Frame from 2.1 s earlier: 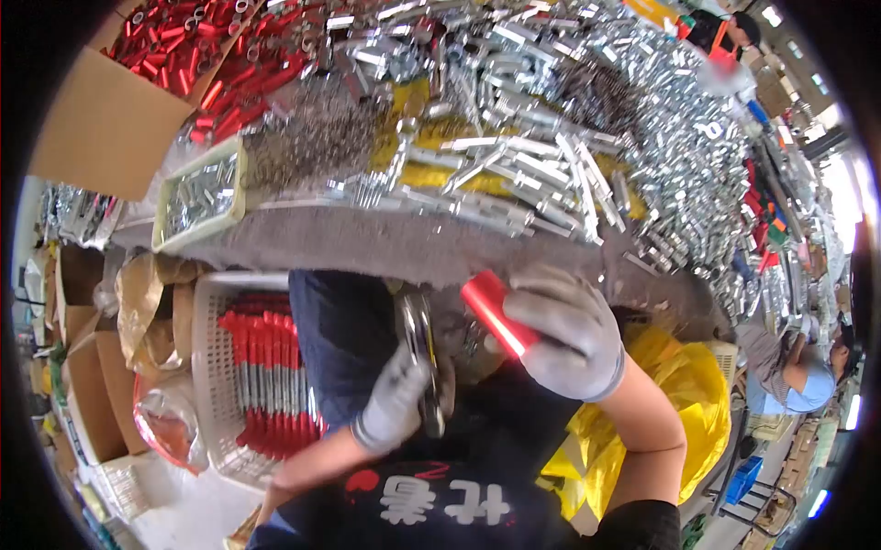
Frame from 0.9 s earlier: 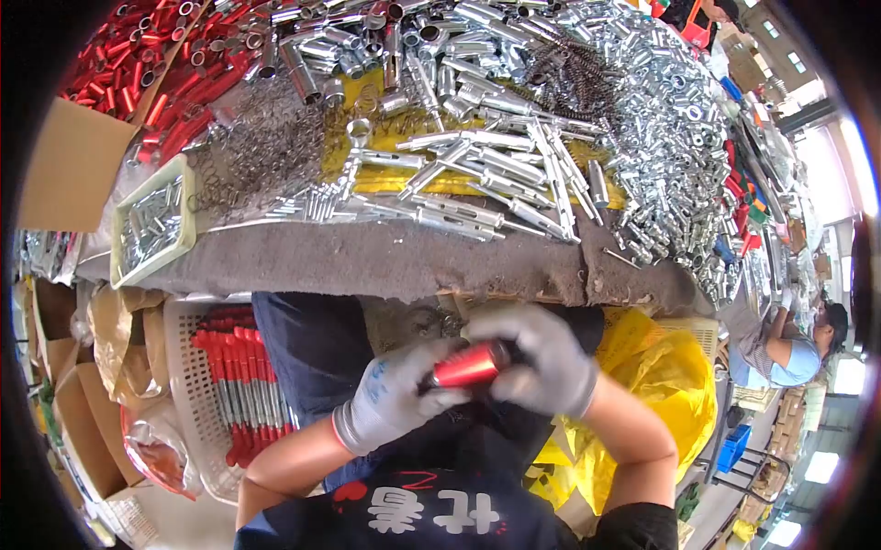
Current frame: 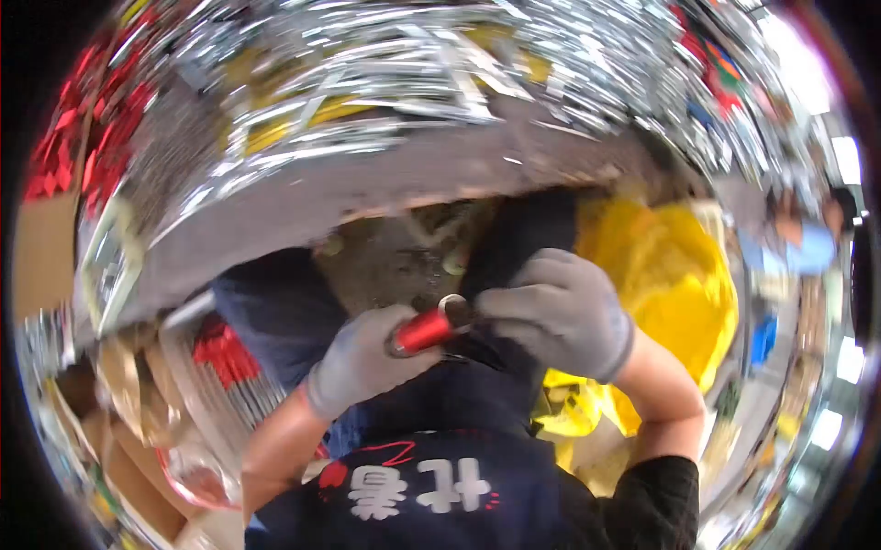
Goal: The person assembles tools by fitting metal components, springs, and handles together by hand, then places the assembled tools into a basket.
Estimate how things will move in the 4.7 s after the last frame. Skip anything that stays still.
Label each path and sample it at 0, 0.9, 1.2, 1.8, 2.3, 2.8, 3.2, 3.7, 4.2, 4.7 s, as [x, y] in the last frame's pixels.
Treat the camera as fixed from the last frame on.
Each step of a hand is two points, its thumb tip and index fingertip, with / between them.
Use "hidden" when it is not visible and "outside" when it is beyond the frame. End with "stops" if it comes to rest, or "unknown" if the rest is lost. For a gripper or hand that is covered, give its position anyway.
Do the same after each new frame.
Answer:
chrome metal barrel tube: [398, 344] [368, 348] [427, 332] [331, 391] [325, 430] [305, 435] [302, 413] [326, 451] [289, 390] [311, 353]
red cylindrical sleeve: [424, 330] hidden hidden [358, 377] [336, 427] [321, 431] [330, 406] [343, 458] [323, 390] [363, 350]
red pistol-grip handle with spring: hidden hidden hidden [497, 341] [370, 373] [368, 375] [415, 385] [420, 397] [401, 391] [452, 344]
left hand: [431, 355]/[415, 333] [406, 354]/[396, 345] [449, 341]/[440, 328] [348, 392]/[334, 377] [348, 457]/[339, 434] [325, 451]/[314, 432] [317, 420]/[299, 406] [348, 489]/[342, 468] [292, 394]/[288, 365] [313, 355]/[314, 329]
right hand: [497, 330]/[492, 307] [630, 234]/[630, 238] [658, 293]/[651, 284] [500, 374]/[479, 315] [384, 407]/[347, 421] [387, 414]/[340, 432] [407, 399]/[364, 392] [393, 410]/[387, 459] [407, 430]/[380, 401] [428, 373]/[413, 352]

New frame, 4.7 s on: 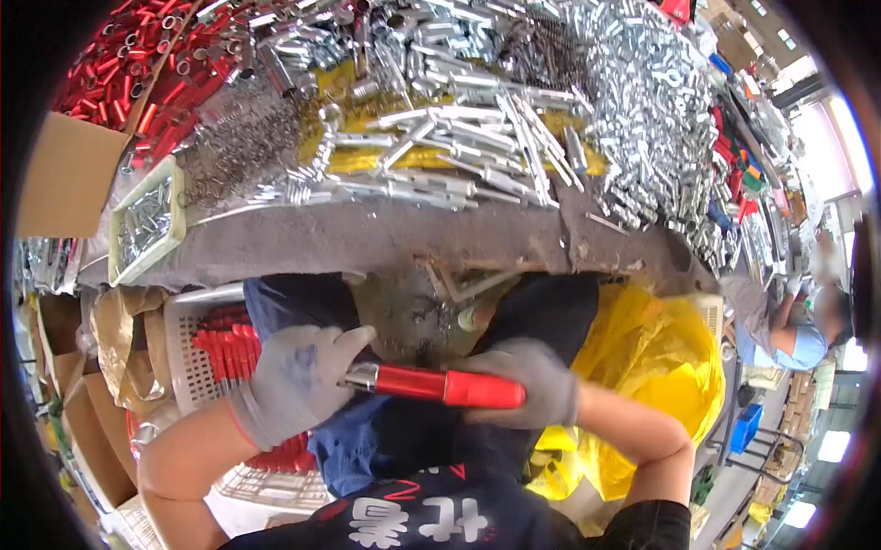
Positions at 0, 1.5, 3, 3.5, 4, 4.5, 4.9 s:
chrome metal barrel tube: [359, 375] [507, 335] [392, 441] [378, 435] [383, 429] [393, 423] [360, 354]
red pistol-grip handle with spring: [490, 390] [407, 348] [271, 446] [270, 450] [275, 441] [271, 434] [241, 416]
ribbed silver nozzle fitting: hidden [598, 280] [424, 431] [409, 422] [415, 419] [420, 417] [382, 341]
left hand: [360, 377]/[367, 354] [515, 364]/[510, 301] [399, 453]/[410, 408] [382, 453]/[389, 409] [387, 448]/[396, 402] [393, 438]/[399, 395] [355, 370]/[341, 321]
right hand: [468, 411]/[451, 392] [612, 279]/[607, 252] [434, 442]/[403, 413] [424, 428]/[407, 400] [426, 422]/[416, 394] [422, 427]/[420, 401] [376, 369]/[380, 339]

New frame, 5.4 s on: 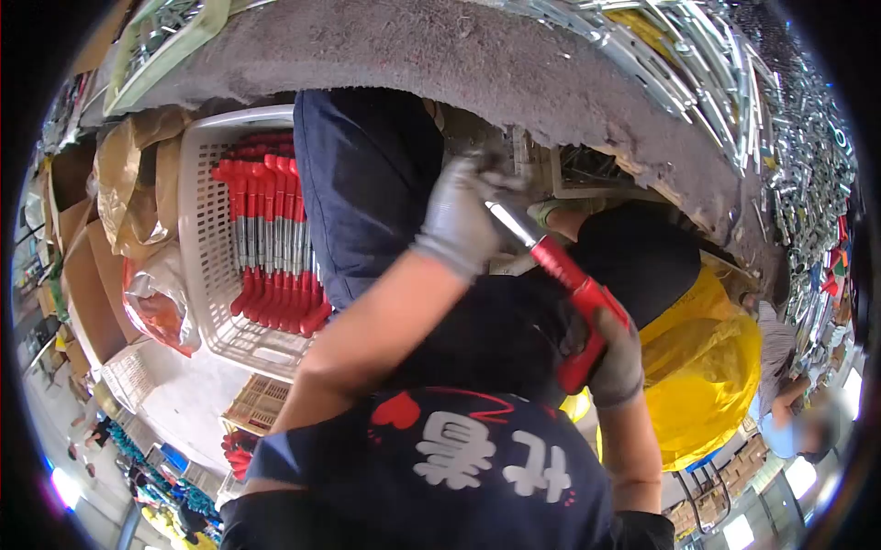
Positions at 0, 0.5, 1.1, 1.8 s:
chrome metal barrel tube: [512, 224] [524, 230] [526, 223] [529, 210]
red cylindrical sleeve: [556, 263] [540, 249] [550, 245] [568, 238]
red pistol-grip handle with spring: [595, 327] [564, 269] [579, 269] [602, 270]
left hand: [481, 148]/[499, 157] [514, 190]/[529, 199] [543, 204]/[542, 191] [535, 239]/[537, 223]
right hand: [596, 320]/[581, 298] [548, 270]/[557, 256] [502, 242]/[511, 217] [578, 297]/[578, 271]

